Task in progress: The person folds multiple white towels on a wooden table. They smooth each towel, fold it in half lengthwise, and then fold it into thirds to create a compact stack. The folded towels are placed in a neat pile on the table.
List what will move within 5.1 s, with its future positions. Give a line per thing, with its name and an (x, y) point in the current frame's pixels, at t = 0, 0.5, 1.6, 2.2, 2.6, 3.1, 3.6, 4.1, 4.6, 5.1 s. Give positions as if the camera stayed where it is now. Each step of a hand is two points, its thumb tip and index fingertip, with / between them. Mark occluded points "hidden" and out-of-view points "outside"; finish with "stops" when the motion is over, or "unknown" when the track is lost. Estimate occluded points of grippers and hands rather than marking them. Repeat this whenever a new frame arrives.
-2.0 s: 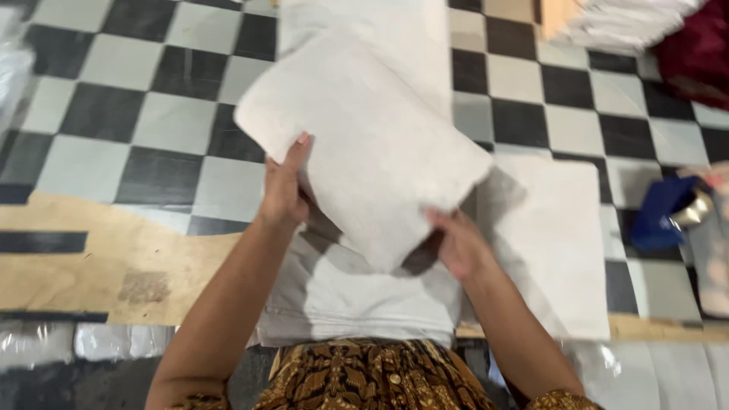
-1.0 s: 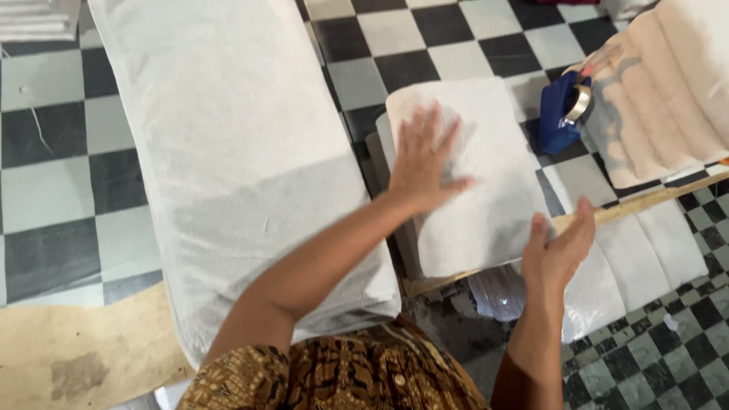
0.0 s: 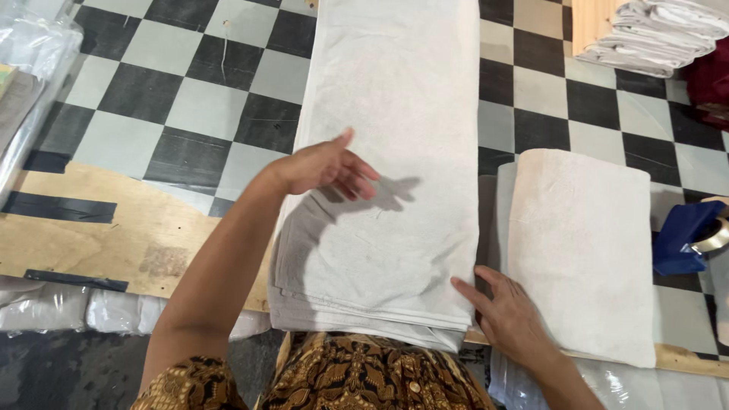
white towel: (390, 148) (386, 160) (389, 99) (397, 79) (386, 176) (388, 168) (392, 159) (396, 160) (393, 151) (404, 83)
left hand: (352, 130)/(378, 180) (284, 98)/(332, 151) (309, 113)/(305, 124) (312, 139)/(327, 106) (306, 262)/(313, 234) (319, 68)/(309, 87) (331, 35)/(332, 52) (334, 38)/(324, 50) (335, 146)/(336, 153) (296, 101)/(321, 99)
right hand: (481, 308)/(458, 280) (461, 178)/(460, 164) (419, 98)/(439, 70) (466, 145)/(454, 124) (454, 283)/(444, 243) (457, 72)/(467, 50) (459, 60)/(474, 53) (430, 95)/(430, 65) (461, 304)/(460, 249) (517, 71)/(537, 38)

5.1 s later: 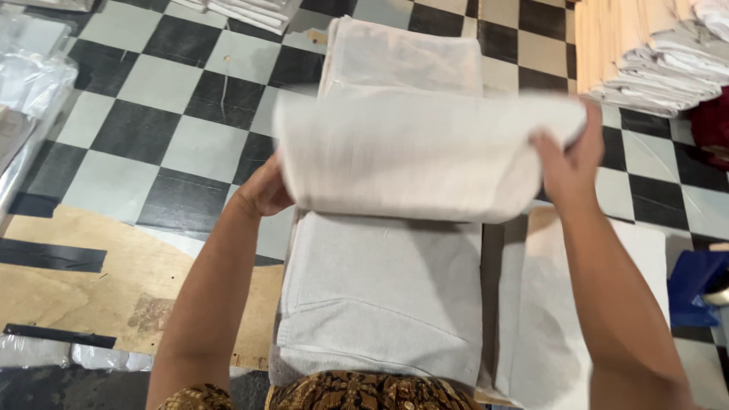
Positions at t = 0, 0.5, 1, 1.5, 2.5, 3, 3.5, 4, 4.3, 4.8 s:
white towel: (416, 154) (403, 141) (541, 246) (629, 315) (625, 315) (636, 300) stops
white towel: (382, 290) (382, 290) (382, 290) (382, 290) (382, 290) (382, 290) (407, 197) (414, 200) (408, 194) (389, 191)
left hand: (300, 167)/(327, 159) (313, 163)/(309, 176) (417, 193)/(391, 162) (610, 218)/(578, 188) (623, 354)/(641, 307) (363, 359)/(345, 354) (325, 320)/(311, 319) (316, 326)/(297, 307) (318, 316)/(298, 321) (277, 258)/(296, 261)
right hand: (536, 143)/(558, 111) (484, 123)/(472, 132) (665, 345)/(668, 328) outside (639, 409)/(654, 399) (484, 377)/(506, 343) (463, 382)/(473, 356) (478, 379)/(470, 363) (475, 381)/(478, 354) (475, 350)/(457, 330)

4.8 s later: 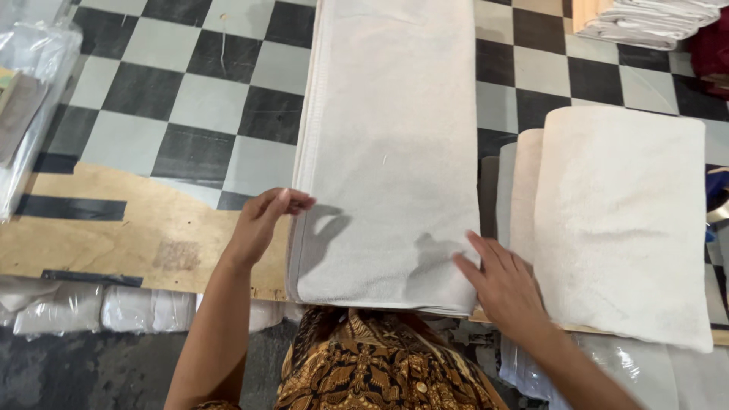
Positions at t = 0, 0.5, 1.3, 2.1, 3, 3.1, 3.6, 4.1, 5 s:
white towel: (390, 131) (391, 100) (398, 115) (394, 113) (398, 177) (398, 184) (399, 180) (401, 173) (406, 163)
left hand: (289, 194)/(306, 202) (275, 85)/(322, 115) (316, 120)/(314, 147) (376, 151)/(370, 121) (315, 269)/(322, 236) (313, 271)/(322, 247) (328, 66)/(328, 69) (337, 15)/(332, 5) (366, 178)/(365, 174)
right hand: (476, 278)/(458, 260) (470, 83)/(473, 80) (481, 119)/(492, 128) (428, 144)/(455, 113) (469, 284)/(471, 252) (462, 296)/(465, 266) (465, 110)/(485, 102) (465, 112)/(486, 105) (482, 294)/(475, 256)

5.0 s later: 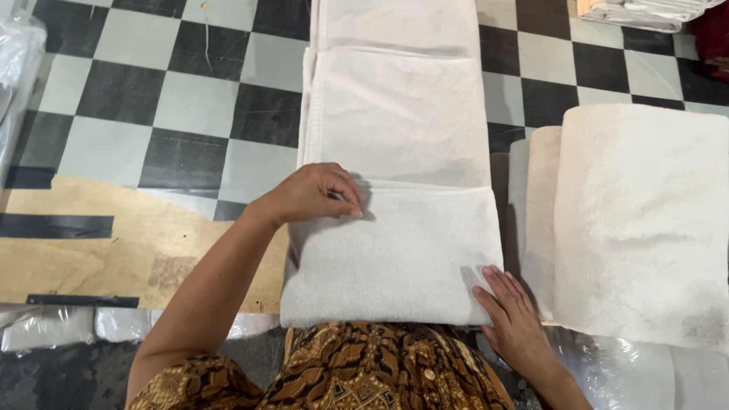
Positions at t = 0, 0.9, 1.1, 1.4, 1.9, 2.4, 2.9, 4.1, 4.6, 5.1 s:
white towel: (396, 191) (390, 104) (392, 105) (375, 113) (347, 170) (668, 229) (631, 245) (637, 234) (658, 34) (640, 23)
white towel: (382, 241) (382, 241) (382, 241) (382, 241) (382, 241) (382, 241) (382, 241) (382, 241) (382, 241) (372, 166)
pile of folded white towels: (615, 228) (615, 228) (615, 228) (615, 228) (615, 228) (615, 228) (615, 228) (588, 248) (596, 70) (593, 67)
left hand: (354, 213)/(353, 207) (303, 111)/(308, 124) (302, 116)/(301, 139) (275, 131)/(276, 134) (297, 167)/(281, 146) (613, 133)/(583, 88) (651, 184)/(579, 143) (722, 274)/outside (411, 222)/(405, 183) (297, 127)/(280, 134)
right hand: (481, 321)/(473, 285) (468, 40)/(481, 37) (465, 47)/(482, 61) (457, 93)/(450, 107) (468, 199)/(463, 191) outside outside (514, 318)/(553, 305) (527, 135)/(598, 132) (438, 165)/(459, 153)

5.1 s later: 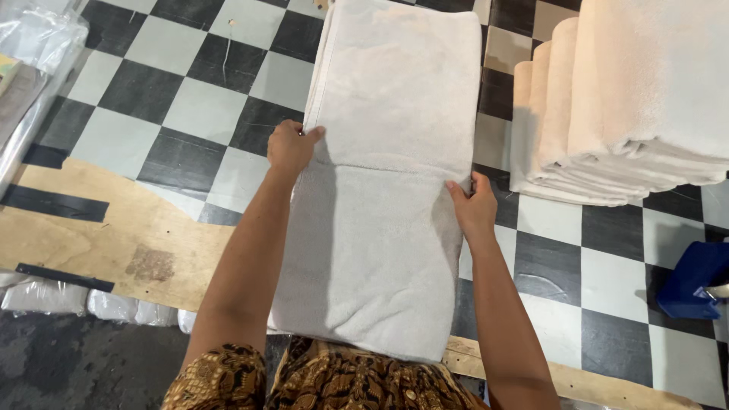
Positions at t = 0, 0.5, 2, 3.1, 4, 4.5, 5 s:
white towel: (385, 173) (386, 155) (383, 136) (382, 129) (391, 139) (396, 158) (399, 162)
left hand: (317, 128)/(299, 133) (299, 204)/(282, 229) (331, 21)/(332, 19) outside (320, 192)/(298, 203) (294, 277)/(280, 273) (307, 232)/(304, 216)
right hand: (448, 185)/(469, 176) (418, 321)/(436, 307) (397, 63)/(411, 33) (395, 63)/(411, 35) (403, 225)/(420, 184) (450, 307)/(475, 283) (468, 306)/(462, 286)

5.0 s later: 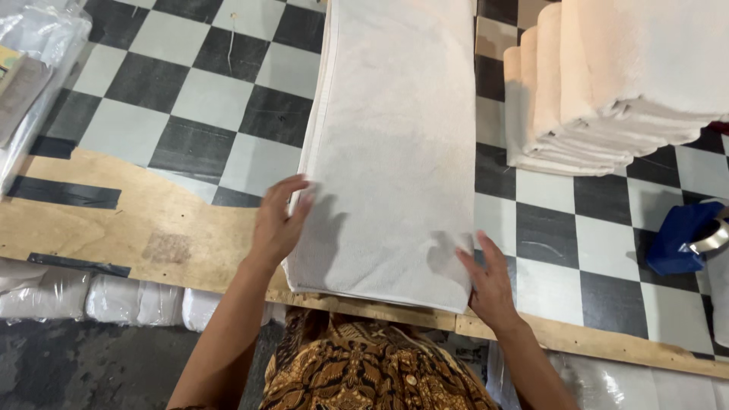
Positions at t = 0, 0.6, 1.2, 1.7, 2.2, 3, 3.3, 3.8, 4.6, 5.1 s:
white towel: (393, 131) (399, 136) (394, 117) (393, 113) (381, 152) (390, 169) (390, 167) (391, 146) (397, 110) (392, 83)
left hand: (310, 198)/(307, 187) (297, 105)/(332, 150) (317, 127)/(319, 144) (329, 170)/(337, 142) (298, 215)/(312, 210) (347, 96)/(331, 77) (344, 73)/(325, 73) (341, 142)/(340, 148) (289, 96)/(323, 130) (324, 91)/(321, 112)
right hand: (466, 271)/(458, 249) (467, 138)/(472, 139) (387, 145)/(389, 108) (426, 184)/(428, 148) (460, 246)/(447, 213) (438, 104)/(445, 78) (446, 82)/(458, 59) (470, 232)/(472, 184) (471, 128)/(469, 133) (459, 85)/(474, 70)

